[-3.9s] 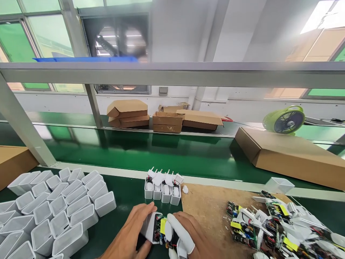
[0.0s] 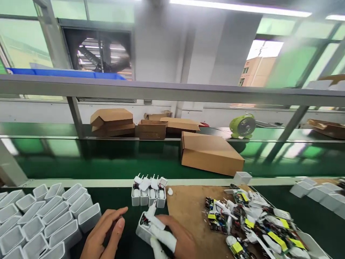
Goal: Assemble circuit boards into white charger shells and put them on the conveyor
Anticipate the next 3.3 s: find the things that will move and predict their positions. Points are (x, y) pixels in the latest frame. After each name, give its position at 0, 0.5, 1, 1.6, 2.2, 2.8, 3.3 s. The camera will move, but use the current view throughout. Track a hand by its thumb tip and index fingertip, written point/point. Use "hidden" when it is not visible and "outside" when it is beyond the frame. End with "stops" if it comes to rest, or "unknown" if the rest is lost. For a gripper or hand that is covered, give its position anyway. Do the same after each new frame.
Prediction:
white charger shell: (144, 228) (145, 224) (145, 230) (147, 234) (138, 232) (129, 196) (107, 162)
circuit board with white plug cap: (148, 218) (140, 231) (139, 232) (144, 224) (148, 216) hidden hidden
row of assembled white chargers: (149, 193) (149, 193) (149, 193) (149, 193) (149, 193) (151, 192) (125, 162)
left hand: (124, 217)/(127, 204) outside/(137, 212) (135, 245)/(139, 218) (145, 252)/(138, 214) (137, 242)/(136, 208) (126, 205)/(127, 173) (106, 166)/(111, 151)
right hand: (157, 240)/(144, 225) (158, 244)/(145, 235) (153, 244)/(142, 225) (155, 222)/(142, 229) (153, 235)/(145, 222) (166, 206)/(167, 190) (130, 178)/(135, 161)

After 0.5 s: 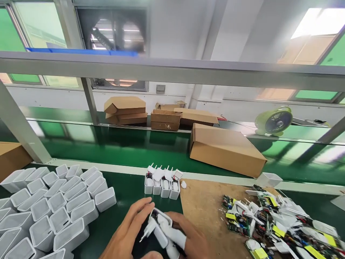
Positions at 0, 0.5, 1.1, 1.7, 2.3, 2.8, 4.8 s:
white charger shell: (161, 220) (160, 225) (163, 230) (154, 227) (143, 187) (121, 151) (81, 141)
circuit board with white plug cap: (155, 225) (154, 225) (159, 218) (164, 211) hidden hidden hidden
row of assembled white chargers: (162, 183) (162, 183) (162, 183) (162, 183) (165, 186) (138, 153) (98, 143)
large closed cardboard box: (226, 150) (226, 150) (226, 150) (226, 150) (226, 150) (226, 150) (178, 152)
left hand: (155, 255)/(152, 205) (150, 237)/(154, 213) (159, 246)/(153, 208) (151, 234)/(151, 202) (140, 195)/(141, 164) (120, 155)/(125, 141) (158, 152)/(156, 154)
right hand: (173, 241)/(160, 230) (168, 240)/(157, 219) (171, 219)/(156, 222) (169, 232)/(159, 216) (181, 202)/(181, 185) (143, 169)/(149, 153) unknown

